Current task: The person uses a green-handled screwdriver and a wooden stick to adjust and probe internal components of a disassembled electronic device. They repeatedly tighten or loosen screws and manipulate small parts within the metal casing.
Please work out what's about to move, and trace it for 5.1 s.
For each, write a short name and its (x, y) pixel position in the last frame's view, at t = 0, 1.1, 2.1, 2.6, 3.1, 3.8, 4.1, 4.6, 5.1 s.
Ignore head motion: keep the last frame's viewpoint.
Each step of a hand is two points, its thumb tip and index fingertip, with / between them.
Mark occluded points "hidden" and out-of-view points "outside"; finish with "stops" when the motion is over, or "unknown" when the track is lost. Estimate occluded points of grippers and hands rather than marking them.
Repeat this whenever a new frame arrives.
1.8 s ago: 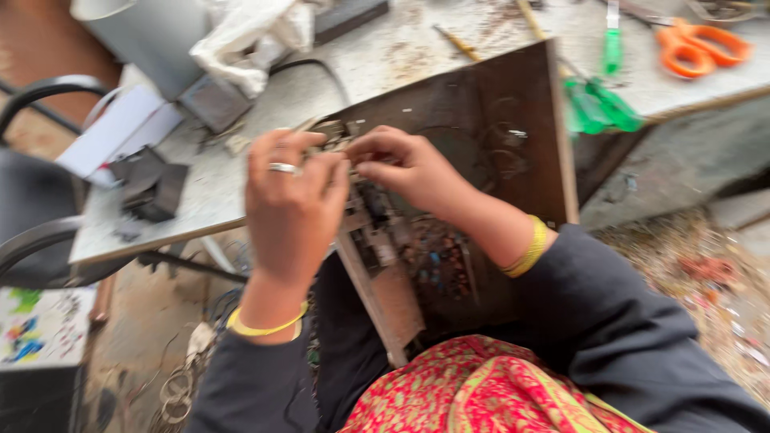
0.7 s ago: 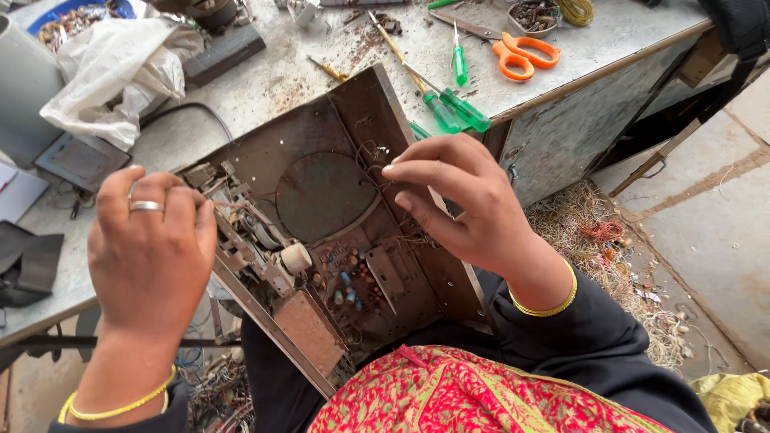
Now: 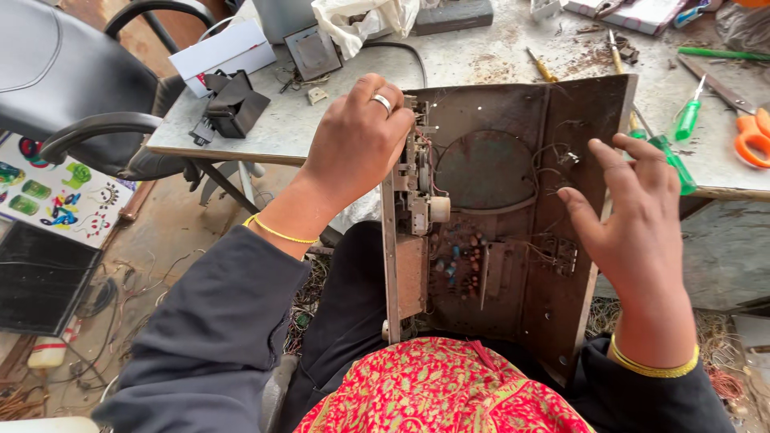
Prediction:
left hand: (403, 128)/(400, 122) (407, 120)/(396, 107) (401, 116)/(392, 104) (387, 118)/(378, 118) (384, 116)/(373, 107) (386, 115)/(377, 118) (387, 119)/(377, 118) (396, 123)/(390, 120) (396, 119)/(386, 113)
right hand: (566, 196)/(598, 151) (554, 199)/(584, 147) (549, 198)/(576, 144) (549, 194)/(583, 141) (545, 197)/(579, 144) (545, 197)/(579, 143) (545, 197)/(577, 144) stops

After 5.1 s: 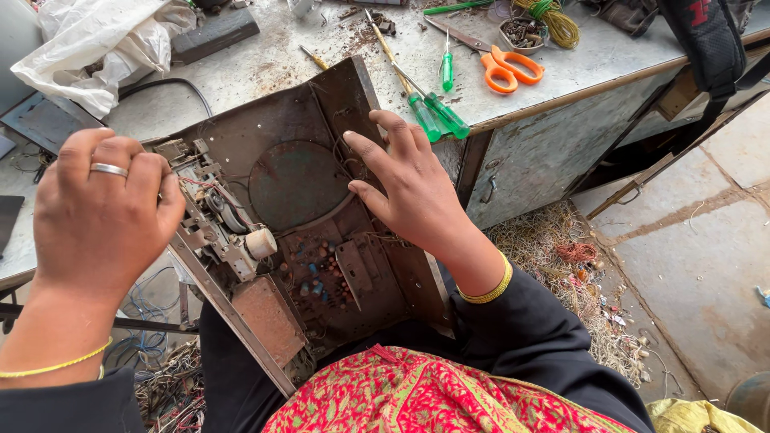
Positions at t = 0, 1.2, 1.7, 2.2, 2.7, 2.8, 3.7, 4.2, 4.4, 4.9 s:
rusty metal device casing: (307, 229) (304, 224) (304, 224) (304, 224) (315, 218) (313, 222) (310, 234) (281, 257) (268, 261) (278, 262)
left hand: (166, 172)/(147, 171) (156, 178)/(142, 191) (161, 173)/(143, 182) (161, 176)/(144, 180) (181, 178)/(163, 166) (187, 186)/(169, 172) (156, 221)/(117, 198) (176, 267)/(145, 240) (176, 265)/(140, 238) (126, 270)/(85, 246)
right hand: (354, 188)/(350, 137) (352, 185)/(350, 135) (352, 184)/(350, 136) (352, 184)/(350, 133) (358, 180)/(355, 131) (360, 183)/(354, 133) (363, 174)/(361, 140) (208, 207)/(203, 200) (167, 185)/(165, 178) (175, 181)/(170, 173)

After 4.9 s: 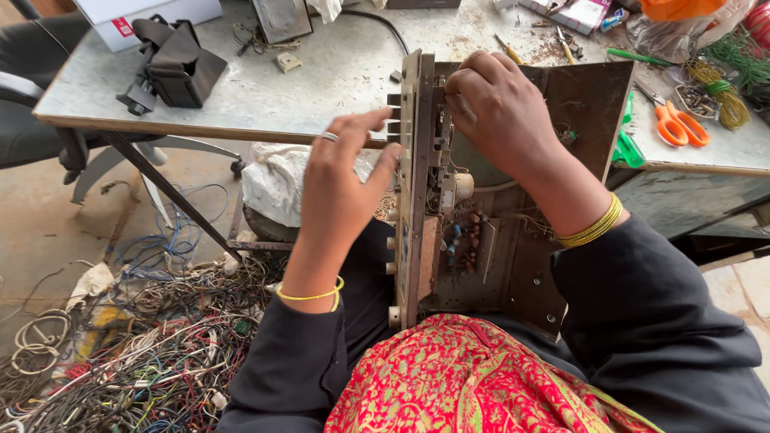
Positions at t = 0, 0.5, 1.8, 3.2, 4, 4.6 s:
rusty metal device casing: (499, 198) (500, 198) (499, 196) (485, 187) (508, 182) (495, 177)
left hand: (400, 149)/(386, 114) (379, 142)/(369, 109) (377, 147)/(369, 117) (395, 151)/(386, 122) (428, 169)/(422, 134) (423, 168)/(402, 132)
right hand: (450, 96)/(453, 88) (452, 96)/(461, 91) (452, 99)/(459, 93) (444, 105)/(453, 89) (657, 96)/(663, 94) (604, 141)/(615, 145)

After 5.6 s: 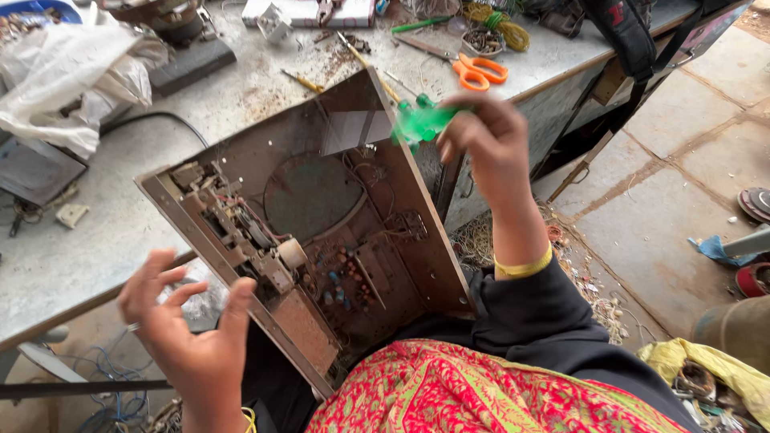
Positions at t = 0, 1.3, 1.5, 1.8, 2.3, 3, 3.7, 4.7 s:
rusty metal device casing: (319, 229) (322, 253) (316, 253) (314, 252) (315, 253) (319, 253) (320, 254) (306, 250)
small green-handled screwdriver: (415, 123) (261, 180) (252, 179) (245, 182) (196, 214) (169, 214) (176, 222) (183, 198)
left hand: (257, 281)/(188, 260) (232, 276)/(184, 238) (231, 278)/(183, 241) (230, 277)/(179, 242) (231, 278)/(179, 243) (233, 279)/(182, 243) (234, 280)/(181, 243) (219, 275)/(183, 244)
right hand: (460, 121)/(446, 105) (266, 177)/(280, 157) (258, 177)/(275, 160) (249, 182)/(267, 163) (203, 217)/(206, 196) (175, 218)/(177, 205) (178, 227)/(183, 211) (176, 218)/(148, 182)

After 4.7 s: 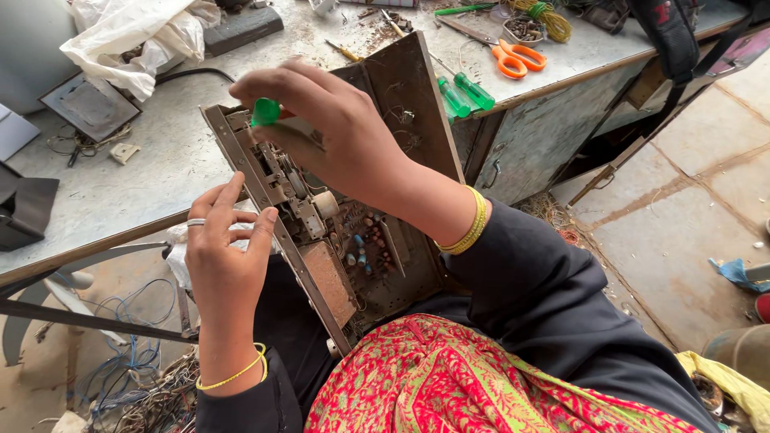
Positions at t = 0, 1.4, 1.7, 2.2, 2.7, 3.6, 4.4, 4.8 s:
rusty metal device casing: (349, 198) (350, 205) (351, 205) (351, 204) (349, 205) (369, 190) (375, 181) (376, 180)
small green-handled screwdriver: (263, 115) (249, 130) (256, 124) (278, 102) (233, 155) (523, 34) (468, 69) (468, 69)
long screwdriver with wood-coloured shaft and green handle: (436, 75) (436, 75) (436, 75) (436, 75) (436, 75) (436, 75) (428, 58) (459, 35)
left hand: (271, 209)/(242, 175) (278, 215)/(239, 175) (280, 216)/(239, 175) (280, 216)/(241, 177) (279, 216)/(239, 175) (258, 193)/(231, 161) (268, 135)/(260, 133) (267, 133)/(262, 132)
right hand: (256, 133)/(243, 90) (259, 127)/(240, 103) (268, 122)/(262, 100) (289, 83)/(304, 60) (248, 150)/(221, 139) (550, 34)/(563, 31) (439, 95)/(451, 89) (487, 64)/(472, 64)

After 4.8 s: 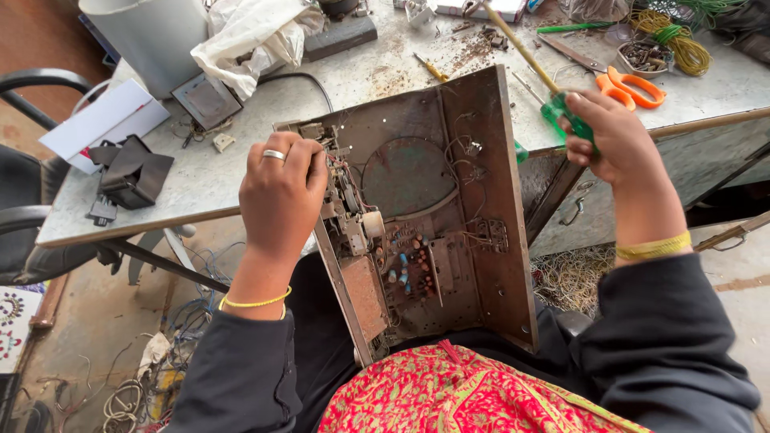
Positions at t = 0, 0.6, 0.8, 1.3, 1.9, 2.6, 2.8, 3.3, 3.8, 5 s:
rusty metal device casing: (415, 214) (426, 220) (421, 220) (416, 218) (414, 214) (392, 209) (399, 207) (413, 215) (406, 212) (398, 209)
long screwdriver with wood-coloured shaft and green handle: (539, 72) (454, 196) (441, 213) (437, 214) (425, 236) (417, 219) (437, 196) (561, 221) (411, 223) (405, 207)
left hand: (319, 153)/(313, 153) (300, 156)/(282, 122) (297, 159)/(281, 120) (293, 157)/(272, 121) (282, 138)/(294, 117) (296, 142)/(275, 124) (281, 146)/(285, 128) (273, 149)/(296, 122) (266, 150)/(289, 117) (209, 154)/(277, 122)
right hand: (576, 99)/(560, 96) (540, 259)/(524, 220) (526, 267)/(508, 226) (538, 277)/(520, 237) (485, 299)/(474, 258) (502, 285)/(489, 245) (521, 285)/(516, 245) (569, 281)/(587, 234) (492, 293)/(483, 257) (492, 285)/(470, 244)

